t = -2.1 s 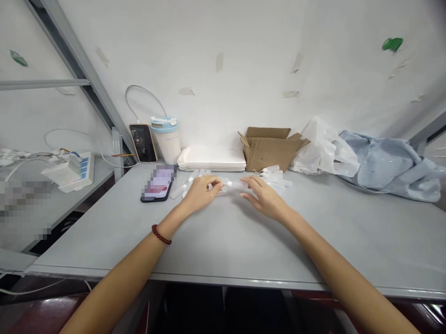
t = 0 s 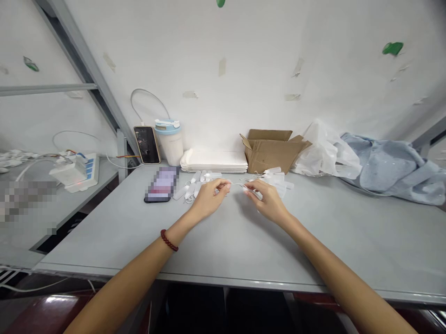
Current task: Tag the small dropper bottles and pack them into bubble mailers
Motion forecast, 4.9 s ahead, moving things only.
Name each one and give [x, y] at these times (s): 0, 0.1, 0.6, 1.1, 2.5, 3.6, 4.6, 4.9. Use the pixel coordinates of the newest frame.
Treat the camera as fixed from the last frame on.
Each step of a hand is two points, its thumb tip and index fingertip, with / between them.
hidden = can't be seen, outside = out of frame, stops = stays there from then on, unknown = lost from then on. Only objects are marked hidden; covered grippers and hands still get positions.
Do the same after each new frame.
small translucent dropper bottle with white cap: [250, 192] [249, 193] [245, 196] [244, 196] [241, 198] [243, 195] [215, 177] hidden
left hand: [230, 185]/[232, 185] [231, 185]/[232, 186] [232, 187]/[233, 187] [234, 191]/[232, 190] [236, 198]/[233, 194] [233, 192]/[231, 193] [213, 178]/[215, 182] [207, 179]/[209, 180]
right hand: [246, 191]/[242, 190] [244, 192]/[240, 191] [240, 195]/[237, 194] [240, 195]/[237, 194] [241, 198]/[234, 199] [240, 193]/[238, 190] [248, 187]/[245, 182] [260, 182]/[258, 181]

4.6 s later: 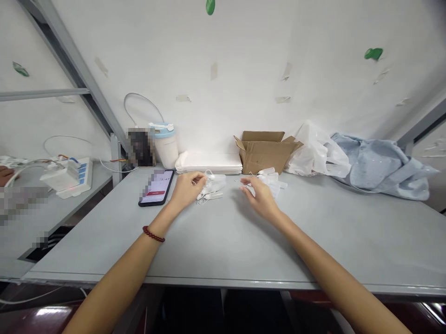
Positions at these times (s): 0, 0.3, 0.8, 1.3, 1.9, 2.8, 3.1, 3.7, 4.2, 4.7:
small translucent dropper bottle with white cap: hidden [254, 202] [249, 197] [241, 204] [240, 205] [239, 204] [239, 204] [238, 200] [236, 201] [234, 196]
left hand: [207, 180]/[209, 184] [201, 181]/[204, 182] [214, 187]/[218, 188] [224, 185]/[225, 190] [229, 192]/[228, 198] [228, 192]/[227, 198] [228, 192]/[227, 199] [229, 194]/[228, 199] [229, 197]/[229, 202] [228, 189]/[225, 196]
right hand: [242, 188]/[240, 183] [255, 183]/[252, 182] [246, 195]/[244, 191] [236, 197]/[233, 200] [234, 199]/[227, 201] [234, 199]/[227, 201] [234, 199]/[227, 201] [234, 197]/[230, 194] [234, 200]/[234, 192] [234, 197]/[233, 188]

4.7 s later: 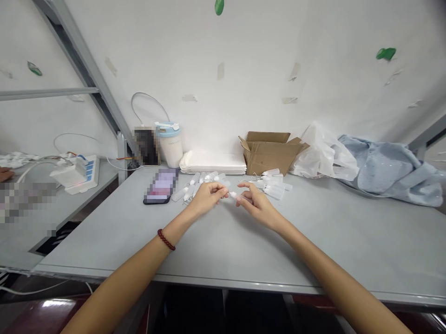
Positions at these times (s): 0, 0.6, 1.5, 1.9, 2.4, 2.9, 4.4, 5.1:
small translucent dropper bottle with white cap: [238, 197] [238, 199] [238, 194] [227, 184] [218, 179] hidden hidden hidden
small translucent dropper bottle with white cap: hidden hidden hidden hidden hidden [256, 190] [242, 198] [242, 199]
left hand: [232, 189]/[229, 196] [230, 193]/[227, 199] [228, 185]/[228, 192] [220, 179]/[218, 185] [211, 180]/[213, 178] [216, 182]/[219, 180] [228, 189]/[228, 196] [229, 189]/[229, 196]
right hand: [238, 198]/[237, 188] [238, 201]/[237, 195] [238, 198]/[238, 192] [242, 194]/[242, 187] [255, 192]/[250, 184] [256, 192]/[249, 188] [238, 198]/[233, 197] [237, 197]/[233, 197]

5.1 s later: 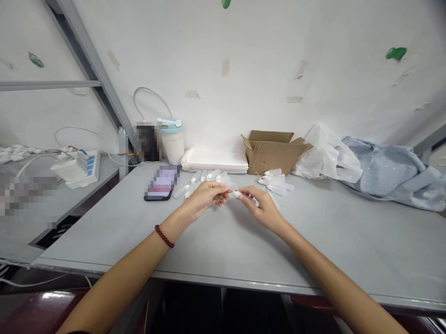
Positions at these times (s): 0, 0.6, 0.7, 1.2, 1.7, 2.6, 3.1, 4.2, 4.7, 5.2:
small translucent dropper bottle with white cap: [244, 198] [243, 201] [244, 202] [245, 197] [243, 202] [216, 179] hidden hidden hidden hidden
small translucent dropper bottle with white cap: hidden hidden hidden hidden hidden [272, 194] [257, 201] [253, 198] stops
left hand: [231, 188]/[231, 194] [234, 195]/[231, 204] [234, 196]/[232, 204] [234, 189]/[234, 197] [234, 196]/[231, 204] [209, 174]/[209, 181] [222, 179]/[221, 188] [236, 195]/[234, 201] stops
right hand: [239, 196]/[235, 195] [239, 200]/[234, 201] [239, 201]/[234, 202] [239, 195]/[235, 197] [238, 199]/[234, 201] [265, 189]/[266, 186] [251, 199]/[253, 203] [248, 191]/[250, 199] stops

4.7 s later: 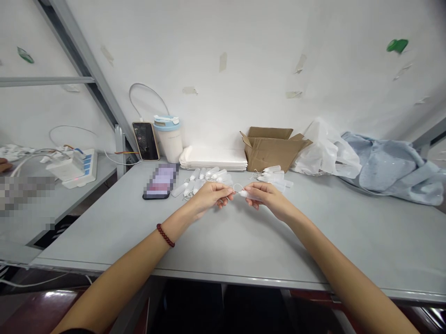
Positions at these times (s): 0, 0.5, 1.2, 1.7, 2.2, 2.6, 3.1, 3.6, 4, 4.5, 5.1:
small translucent dropper bottle with white cap: [251, 196] [251, 196] [248, 199] [247, 202] [247, 199] [247, 203] [247, 197] [251, 196] [249, 201] [216, 171] hidden
left hand: [237, 190]/[234, 198] [237, 190]/[234, 198] [236, 193]/[232, 201] [238, 199]/[234, 207] [237, 194]/[234, 202] [237, 200]/[233, 208] [234, 194]/[230, 203] [231, 189]/[232, 195] [239, 198]/[234, 207] [207, 174]/[207, 171] [212, 180]/[214, 171]
right hand: [246, 189]/[248, 198] [246, 189]/[248, 198] [242, 191]/[246, 201] [241, 194]/[242, 203] [242, 190]/[248, 200] [239, 193]/[245, 202] [241, 187]/[248, 196] [245, 187]/[253, 194] [241, 190]/[249, 199] [267, 180]/[263, 174] [269, 185]/[262, 181]

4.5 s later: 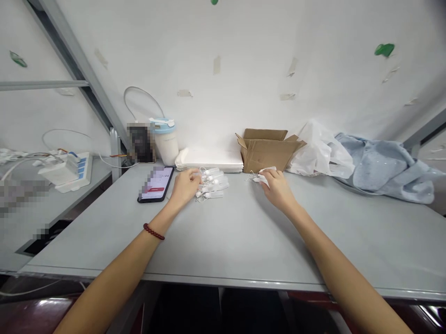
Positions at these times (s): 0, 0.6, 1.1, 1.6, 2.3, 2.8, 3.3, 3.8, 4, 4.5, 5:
small translucent dropper bottle with white cap: hidden [264, 185] [255, 182] [244, 189] [242, 191] [241, 192] [241, 194] [239, 199] [239, 199] [239, 200] [233, 188]
left hand: [202, 176]/[203, 173] [207, 182]/[209, 173] [216, 184]/[218, 179] [227, 190]/[228, 189] [226, 192]/[225, 195] [224, 191]/[225, 194] [223, 192]/[226, 195] [224, 197]/[227, 201] [224, 198]/[228, 204] [223, 200]/[228, 206] [216, 185]/[219, 190]
right hand: [263, 181]/[258, 176] [265, 186]/[258, 182] [255, 184]/[249, 180] [244, 190]/[237, 186] [242, 189]/[234, 190] [240, 190]/[235, 194] [239, 192]/[235, 198] [239, 197]/[233, 203] [239, 198]/[232, 202] [239, 199]/[230, 199] [238, 196]/[235, 186]

